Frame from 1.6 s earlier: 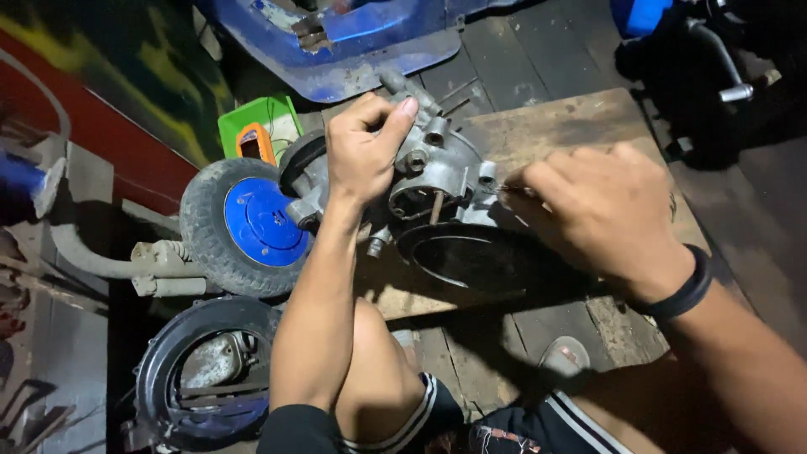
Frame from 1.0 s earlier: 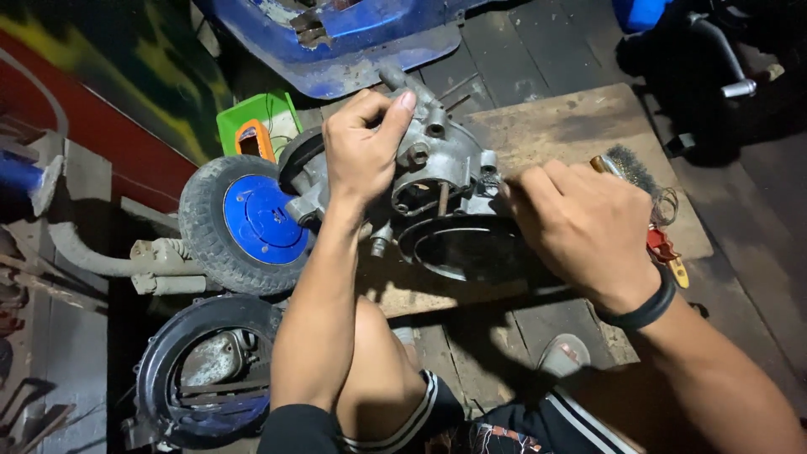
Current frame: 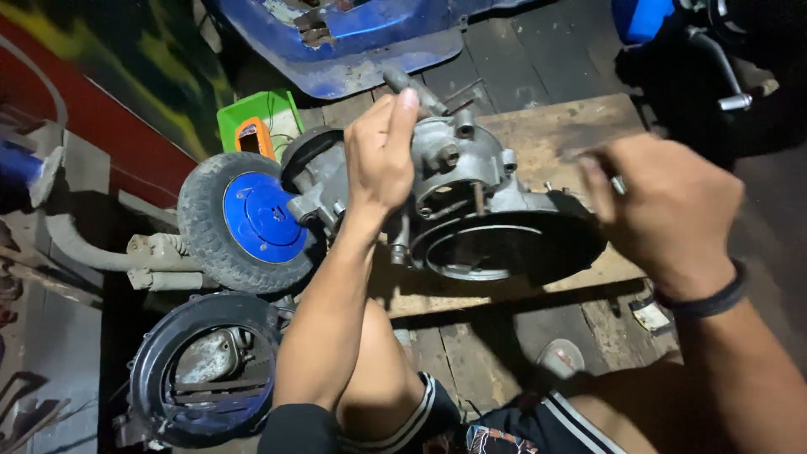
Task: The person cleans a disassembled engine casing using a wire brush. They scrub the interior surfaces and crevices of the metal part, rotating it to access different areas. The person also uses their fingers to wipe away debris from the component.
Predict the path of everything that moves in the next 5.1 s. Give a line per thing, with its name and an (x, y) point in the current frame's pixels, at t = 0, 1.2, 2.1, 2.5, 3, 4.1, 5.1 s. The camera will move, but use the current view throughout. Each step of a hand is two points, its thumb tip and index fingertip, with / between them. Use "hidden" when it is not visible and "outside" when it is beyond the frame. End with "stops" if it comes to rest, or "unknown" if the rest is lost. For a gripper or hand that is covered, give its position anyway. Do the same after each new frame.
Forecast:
grey metal engine casing half with gear and spring: (485, 214) (568, 195) (563, 190) (564, 189) (563, 197) (564, 199) (550, 202)
small grey piece of sandpaper: (583, 156) (592, 117) hidden hidden hidden (596, 116) (569, 129)
left hand: (408, 100)/(420, 129) (549, 106)/(549, 84) (551, 109)/(546, 86) (547, 109)/(541, 84) (542, 110)/(536, 90) (527, 117)/(538, 88) (519, 116)/(538, 84)
right hand: (597, 149)/(606, 159) (603, 109)/(622, 106) (619, 96)/(634, 100) (612, 86)/(637, 94) (624, 84)/(651, 92) (616, 99)/(644, 105) (581, 115)/(595, 126)

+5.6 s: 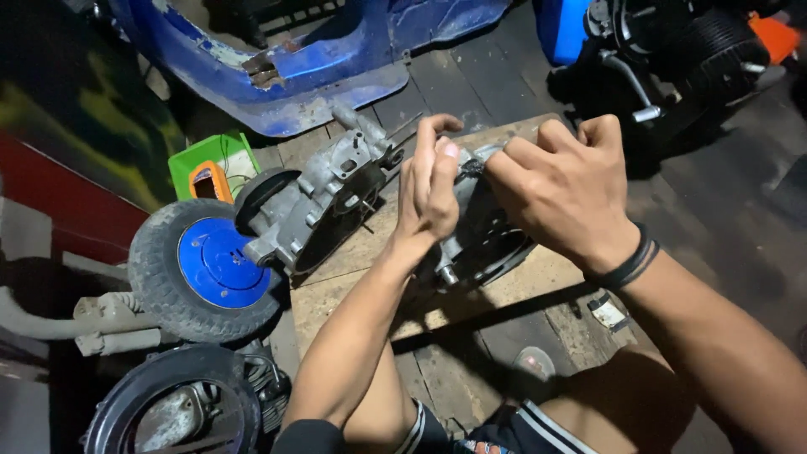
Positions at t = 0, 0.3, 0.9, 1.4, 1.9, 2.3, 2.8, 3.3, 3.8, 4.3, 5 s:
grey metal engine casing half with gear and spring: (479, 224) (484, 224) (484, 228) (487, 225) (488, 224) (495, 221) (488, 224) (490, 223) (489, 226) (492, 224) (493, 221)
small grey piece of sandpaper: (477, 166) (481, 167) (491, 167) (494, 167) hidden hidden hidden hidden hidden hidden hidden
left hand: (448, 154)/(458, 125) (458, 155)/(465, 122) (462, 152)/(464, 121) (463, 155)/(467, 124) (464, 154)/(468, 120) (465, 155)/(467, 121) (459, 150)/(463, 119) stops
right hand: (494, 149)/(510, 164) (491, 151)/(522, 159) (499, 162)/(523, 166) (498, 167)/(515, 174) (499, 158)/(525, 165) (540, 120)/(572, 141) (503, 154)/(528, 161) (512, 149)/(530, 160) (499, 146)/(515, 149) (512, 141)/(528, 147) (544, 124)/(567, 131)

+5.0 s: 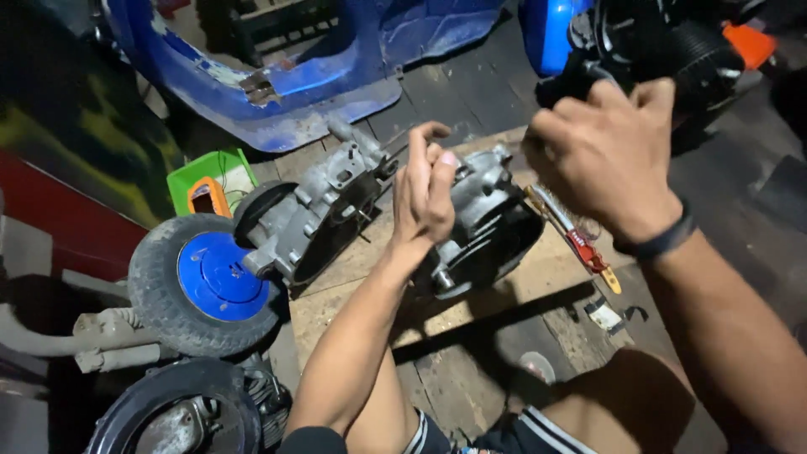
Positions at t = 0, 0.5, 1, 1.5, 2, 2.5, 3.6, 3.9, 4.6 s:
grey metal engine casing half with gear and spring: (484, 224) (487, 226) (483, 233) (461, 251) (401, 298) (374, 300) (461, 257) (454, 247) (465, 247)
small grey piece of sandpaper: hidden hidden (572, 144) (550, 211) hidden hidden (486, 247) (477, 243) (496, 257)
left hand: (444, 160)/(446, 131) (451, 166)/(454, 137) (489, 163)/(455, 139) (400, 202)/(387, 186) (258, 266)/(253, 245) (226, 281)/(253, 267) (386, 295)/(370, 276) (385, 288)/(369, 276) (395, 297)/(388, 282)
right hand: (529, 129)/(551, 136) (511, 136)/(532, 142) (561, 144)/(572, 138) (551, 213)/(551, 221) (528, 330)/(485, 274) (474, 322)/(467, 269) (504, 279)/(488, 238) (496, 237)/(480, 236) (511, 282)/(508, 258)

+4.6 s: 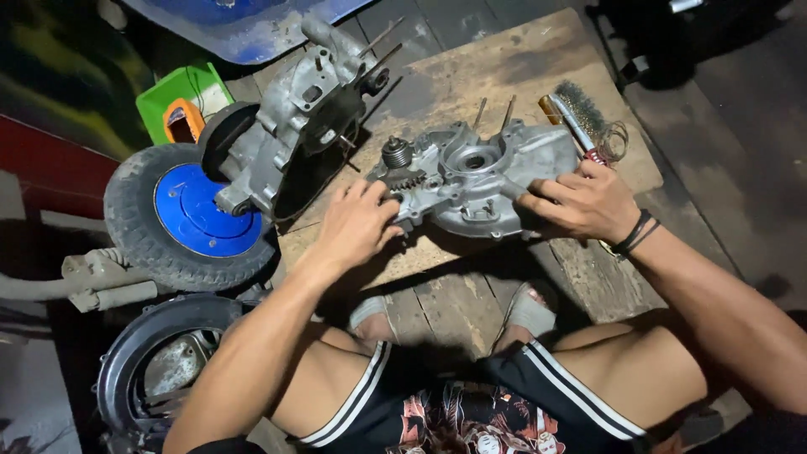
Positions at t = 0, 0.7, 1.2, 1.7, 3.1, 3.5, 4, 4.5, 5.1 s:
grey metal engine casing half with gear and spring: (477, 177) (439, 200) (449, 220) (458, 222) (456, 206) stops
small grey piece of sandpaper: (512, 190) (456, 217) (497, 184) (433, 176) (507, 187) stops
left hand: (396, 230)/(390, 214) (409, 248)/(393, 180) (399, 223)/(400, 182) (405, 237)/(408, 186) (400, 236)/(427, 182) (399, 236)/(426, 183) (399, 233)/(428, 178) (400, 236)/(428, 185) (400, 236)/(427, 188)
right hand: (526, 221)/(526, 192) (453, 260)/(456, 210) (498, 185)/(510, 167) (452, 177)/(466, 179) (525, 170)/(531, 167) (523, 164)/(535, 166) (511, 169)/(525, 168) (516, 176)/(522, 170) (513, 179)/(524, 176)

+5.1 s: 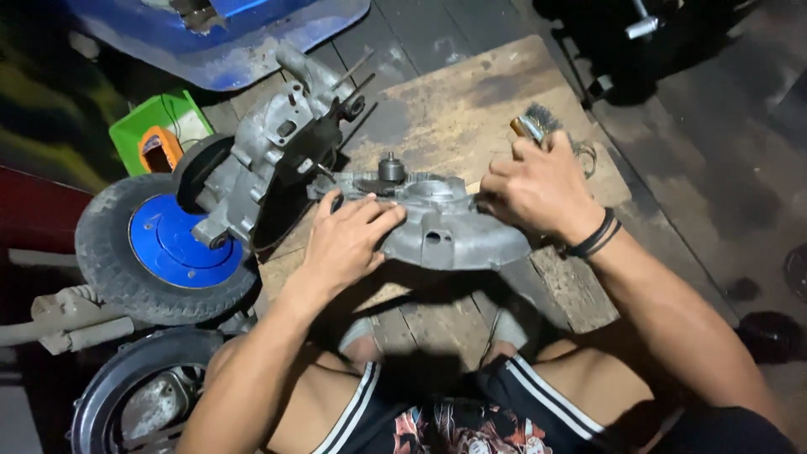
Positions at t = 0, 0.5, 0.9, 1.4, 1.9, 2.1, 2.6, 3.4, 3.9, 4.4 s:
left hand: (380, 257)/(403, 207) (378, 260)/(401, 204) (378, 262)/(399, 205) (378, 268)/(400, 211) stops
right hand: (487, 194)/(498, 190) (486, 201)/(495, 190) (479, 199)/(494, 188) (462, 212)/(473, 200) (473, 219)/(482, 207) (456, 210)/(465, 208) (497, 225)/(495, 214) (479, 225)/(481, 220) (483, 225)/(486, 217) (488, 212)/(486, 201)

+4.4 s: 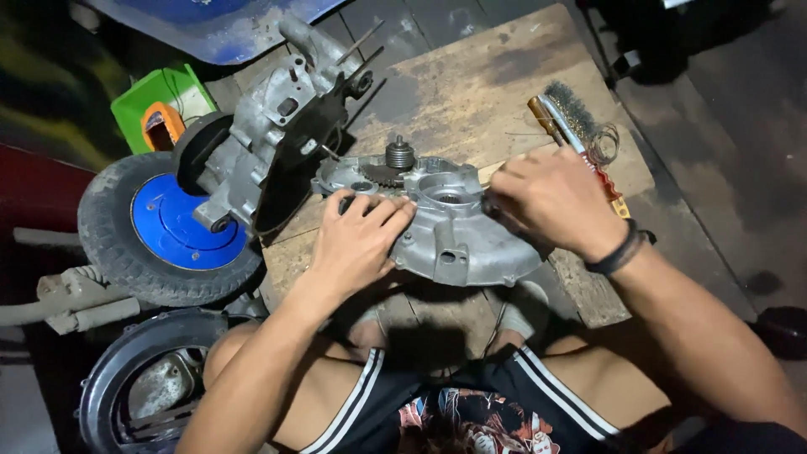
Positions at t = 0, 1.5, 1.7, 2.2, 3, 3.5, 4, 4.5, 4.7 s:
grey metal engine casing half with gear and spring: (441, 224) (445, 223) (444, 221) (443, 222) (444, 228) (449, 231) (443, 244) stops
small grey piece of sandpaper: (489, 201) hidden hidden hidden hidden hidden hidden (468, 202) (472, 198)
left hand: (389, 262)/(408, 208) (388, 256)/(409, 201) (388, 256)/(409, 201) (389, 259)/(411, 203) (386, 269)/(408, 214) (391, 271)/(415, 219) (416, 258)/(421, 260) (413, 269)/(422, 260) (410, 264)/(421, 254)
right hand: (502, 202)/(500, 190) (519, 204)/(527, 195) (513, 197)/(523, 190) (510, 210)/(517, 210) (527, 193)/(515, 181) (536, 185)/(528, 194) (543, 181)/(541, 171) (470, 202)/(473, 190) (515, 176)/(519, 173)

